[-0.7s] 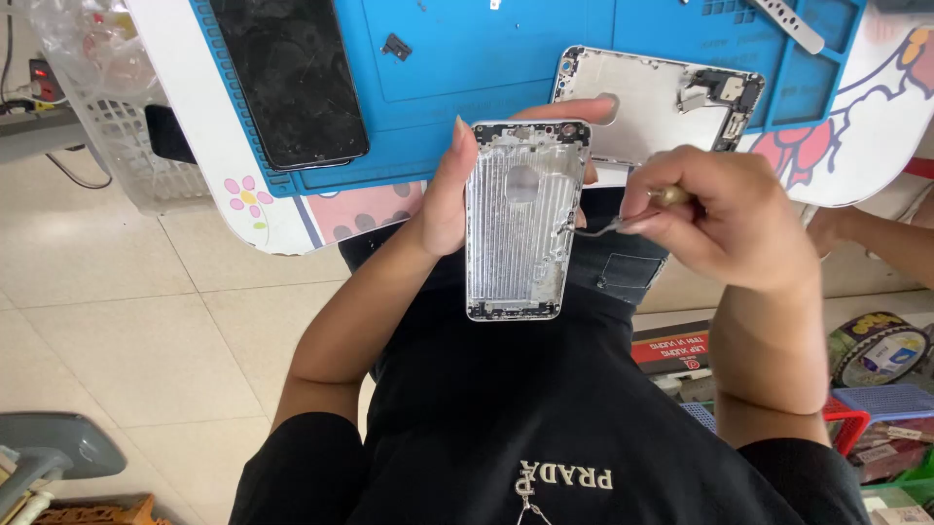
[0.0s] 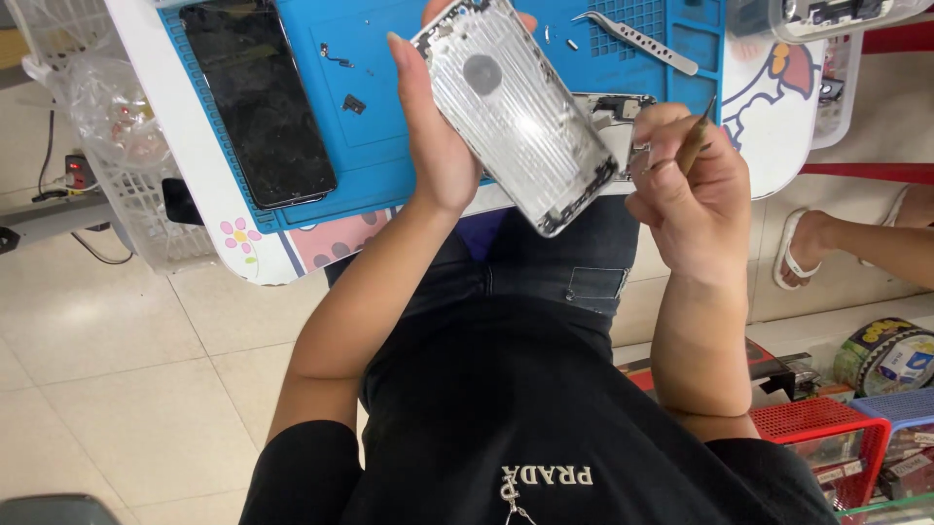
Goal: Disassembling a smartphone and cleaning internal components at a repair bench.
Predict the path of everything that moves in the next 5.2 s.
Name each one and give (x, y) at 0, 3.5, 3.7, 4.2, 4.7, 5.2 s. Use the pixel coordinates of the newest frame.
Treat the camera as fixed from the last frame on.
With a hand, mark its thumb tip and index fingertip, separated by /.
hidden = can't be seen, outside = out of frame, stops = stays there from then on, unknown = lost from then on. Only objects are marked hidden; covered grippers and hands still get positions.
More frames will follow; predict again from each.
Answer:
silver phone housing with speaker and port parts: (610, 124) (610, 124) (610, 124) (565, 125) (518, 165) (496, 219)
brass precision screwdriver: (693, 143) (700, 126) (700, 127) (704, 136) (685, 132) (587, 168)
black branched flex cable: (636, 155) (676, 123) (677, 121) (680, 127) (630, 136) (528, 178)
right hand: (663, 166)/(662, 165) (670, 130)/(663, 118) (671, 128)/(671, 104) (673, 135)/(667, 131) (641, 144)/(648, 146) (555, 178)/(553, 163)

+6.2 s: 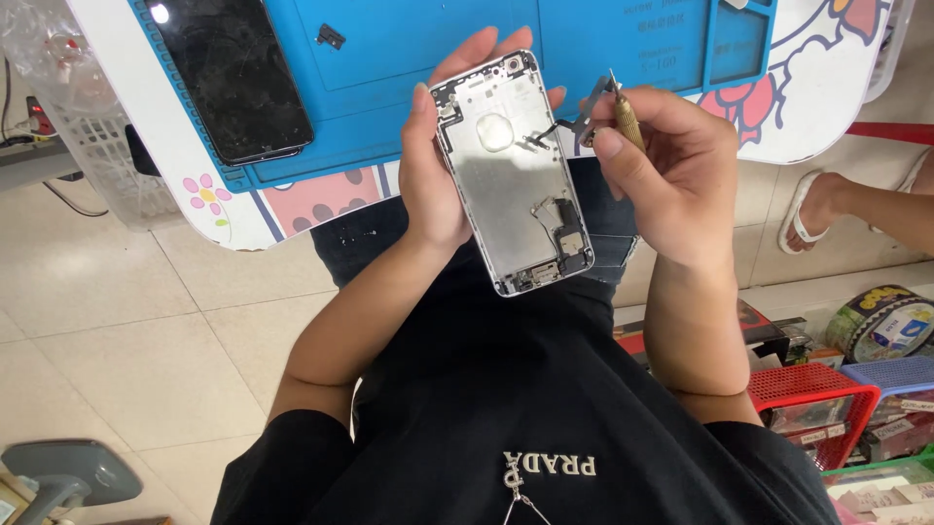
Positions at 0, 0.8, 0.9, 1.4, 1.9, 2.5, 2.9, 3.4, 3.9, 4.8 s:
silver phone housing with speaker and port parts: (511, 174) (532, 90) (533, 88) (536, 81) (539, 82) (542, 84) (545, 82) (538, 90) (518, 109) (503, 156)
brass precision screwdriver: (629, 124) (661, 84) (661, 84) (675, 84) (685, 92) (670, 126) (679, 93) (655, 78) (639, 83) (593, 133)
black branched flex cable: (579, 124) (623, 80) (622, 83) (616, 86) (624, 84) (626, 95) (648, 55) (621, 39) (601, 46) (511, 139)
left hand: (415, 89)/(491, 49) (489, 19)/outside (488, 17)/outside (462, 18)/outside (509, 57)/outside (516, 60)/outside (512, 53)/outside (466, 21)/outside (455, 44)/(546, 18) (487, 109)/(540, 65)
right hand: (602, 135)/(600, 115) (638, 101)/(634, 76) (637, 100)/(633, 85) (636, 102)/(649, 100) (649, 113)/(640, 102) (622, 129)/(638, 119) (642, 95)/(656, 85) (621, 78)/(633, 66) (599, 83)/(607, 70) (551, 157)/(557, 120)

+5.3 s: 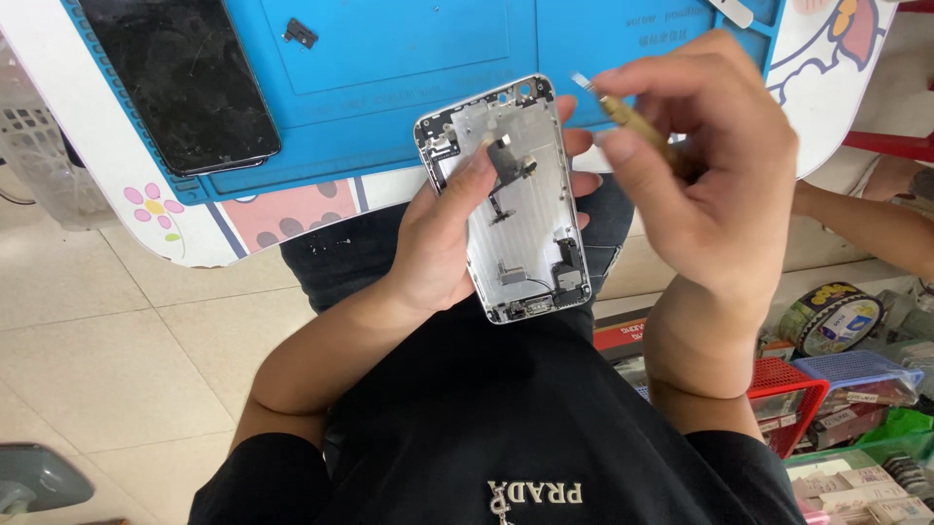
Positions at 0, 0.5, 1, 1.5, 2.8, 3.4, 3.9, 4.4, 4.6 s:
silver phone housing with speaker and port parts: (509, 201) (492, 187) (500, 190) (506, 206) (516, 236) (514, 235) (516, 237) (532, 242) (518, 240)
brass precision screwdriver: (639, 128) (673, 83) (661, 74) stops
black branched flex cable: (504, 171) (482, 155) (496, 162) (508, 184) (543, 201) (541, 218) (537, 232) (570, 245) (537, 247)
left hand: (483, 153)/(544, 125) (457, 140)/(531, 98) (474, 148)/(538, 106) (482, 171)/(529, 143) (498, 192)/(566, 189) (492, 190)/(556, 205) (491, 194)/(557, 185) (520, 198)/(568, 214) (496, 193)/(557, 192)
right hand: (614, 138)/(618, 108) (636, 88)/(636, 61) (596, 167)/(601, 146) (543, 177)/(548, 165) (602, 209)/(578, 204) (576, 224)/(569, 214) (578, 220)/(586, 203) (590, 237)/(585, 234) (581, 249)/(569, 247)

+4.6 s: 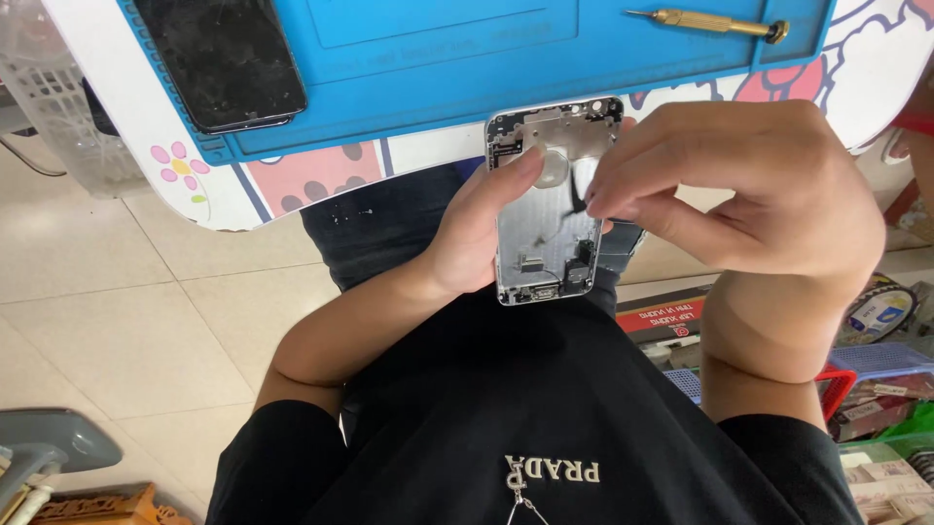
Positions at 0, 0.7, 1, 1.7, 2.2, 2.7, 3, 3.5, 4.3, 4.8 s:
silver phone housing with speaker and port parts: (550, 203) (542, 206) (540, 205) (543, 209) (520, 190) (507, 205) (502, 206) (502, 204) stops
black branched flex cable: (576, 204) (555, 167) (549, 150) (545, 167) (514, 157) (471, 210) (480, 211) (484, 215) (484, 220) (477, 207)
left hand: (529, 150)/(594, 152) (498, 146)/(596, 152) (509, 158)/(588, 155) (534, 187)/(589, 176) (469, 146)/(557, 119) (429, 278)/(513, 121) (448, 284)/(512, 134) (486, 276)/(511, 116) (474, 275)/(509, 115) (493, 270)/(510, 128)
right hand: (624, 207)/(613, 203) (596, 157)/(589, 136) (581, 128)/(584, 119) (573, 137)/(564, 113) (550, 177)/(564, 163) (482, 195)/(497, 177) (498, 192)/(506, 182) (499, 191)/(501, 183) (490, 190)/(493, 178) (491, 174)/(492, 166)

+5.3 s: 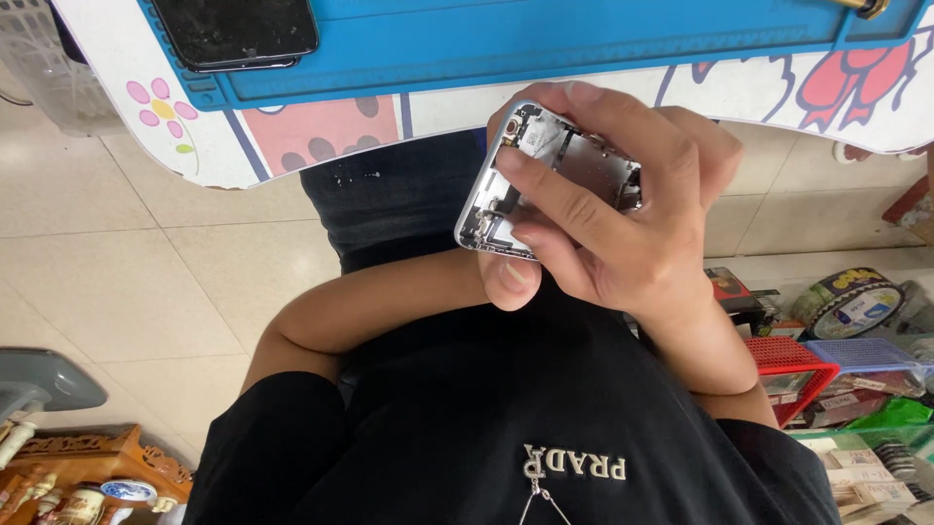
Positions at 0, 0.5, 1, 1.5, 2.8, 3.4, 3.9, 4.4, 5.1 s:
silver phone housing with speaker and port parts: (555, 187) (582, 181) (600, 192) (618, 205) (606, 230) (601, 258) (606, 265) stops
black branched flex cable: (525, 198) (537, 172) (560, 167) (568, 204) (570, 186) (570, 222) (579, 230) (586, 229) (588, 230)
left hand: (529, 264)/(589, 149) (557, 220)/(610, 94) (589, 226)/(609, 87) (551, 177)/(586, 159) (565, 157)/(596, 140) (553, 166)/(588, 154) (569, 175)/(599, 175) (576, 213)/(621, 165) (575, 210)/(627, 162)
right hand: (501, 227)/(510, 157) (550, 194)/(549, 138) (593, 176)/(583, 132) (584, 207)/(574, 170) (597, 188)/(589, 100) (601, 202)/(578, 128) (609, 222)/(570, 138) (600, 222)/(592, 96) (607, 222)/(612, 81)

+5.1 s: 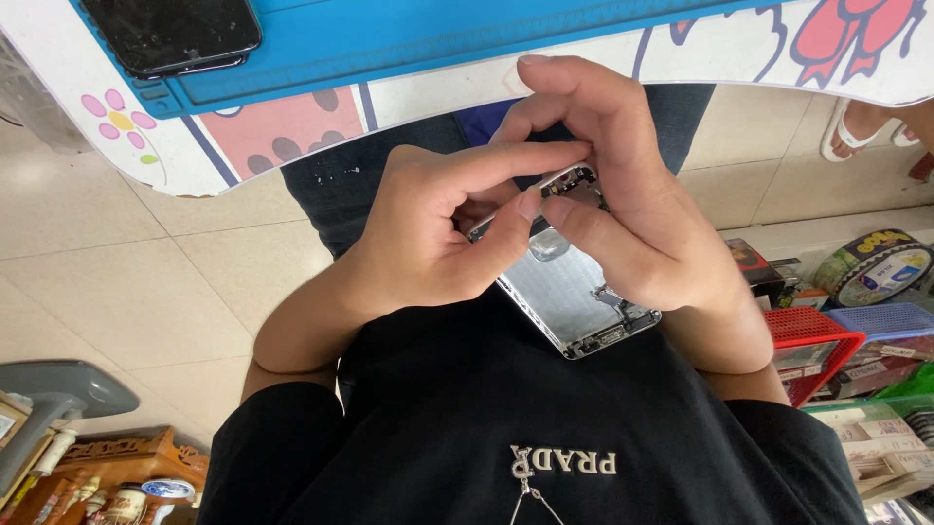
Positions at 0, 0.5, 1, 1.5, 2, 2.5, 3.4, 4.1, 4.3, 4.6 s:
silver phone housing with speaker and port parts: (566, 262) (569, 231) (584, 108) (608, 93) (616, 93) (600, 97) (590, 50) (604, 31) stops
black branched flex cable: (539, 225) (530, 183) (505, 73) (525, 69) (526, 74) (511, 84) (501, 39) (506, 32) stops
left hand: (528, 204)/(573, 149) (515, 167)/(539, 116) (476, 59)/(469, 13) (461, 90)/outside (476, 72)/(497, 57) (473, 75)/(475, 74) (437, 72)/(467, 32) (420, 96)/(471, 37) (419, 93)/(478, 29) (416, 84)/(466, 14)
right hand: (560, 214)/(538, 65) (626, 190)/(615, 34) (561, 215)/(658, 27) (604, 166)/(716, 11) (619, 168)/(727, 0) (615, 167)/(684, 2) (605, 113)/(672, 7) (650, 62)/outside outside outside

